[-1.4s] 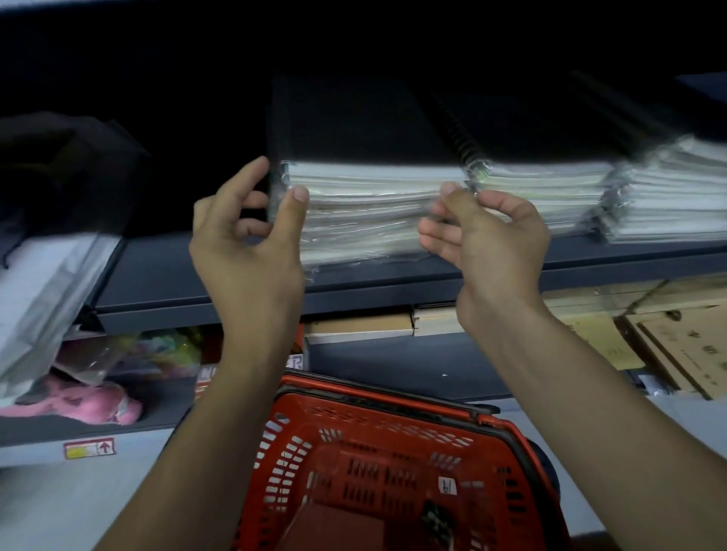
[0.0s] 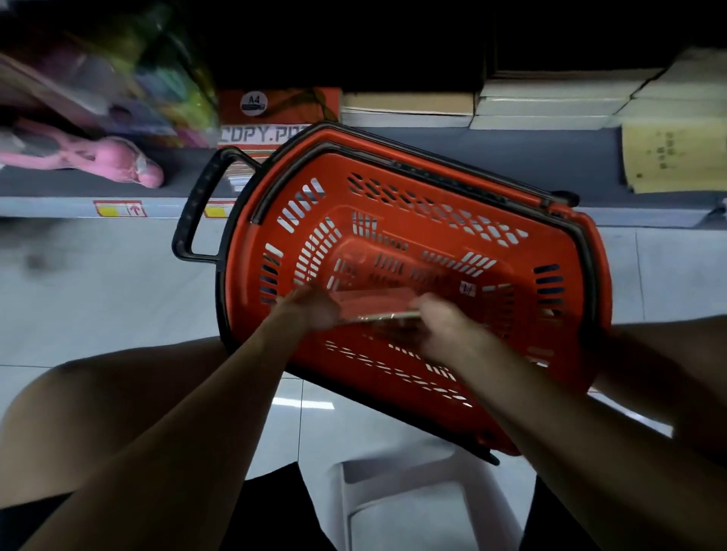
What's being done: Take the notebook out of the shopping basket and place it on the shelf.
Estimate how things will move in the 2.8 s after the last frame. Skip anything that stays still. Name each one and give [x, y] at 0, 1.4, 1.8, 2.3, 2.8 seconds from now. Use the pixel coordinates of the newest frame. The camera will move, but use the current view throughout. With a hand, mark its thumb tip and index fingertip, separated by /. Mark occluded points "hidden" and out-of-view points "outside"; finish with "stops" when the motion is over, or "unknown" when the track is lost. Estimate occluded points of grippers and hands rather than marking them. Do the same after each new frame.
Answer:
left hand: [341, 306]/[326, 302] [654, 485]/[716, 134] unknown

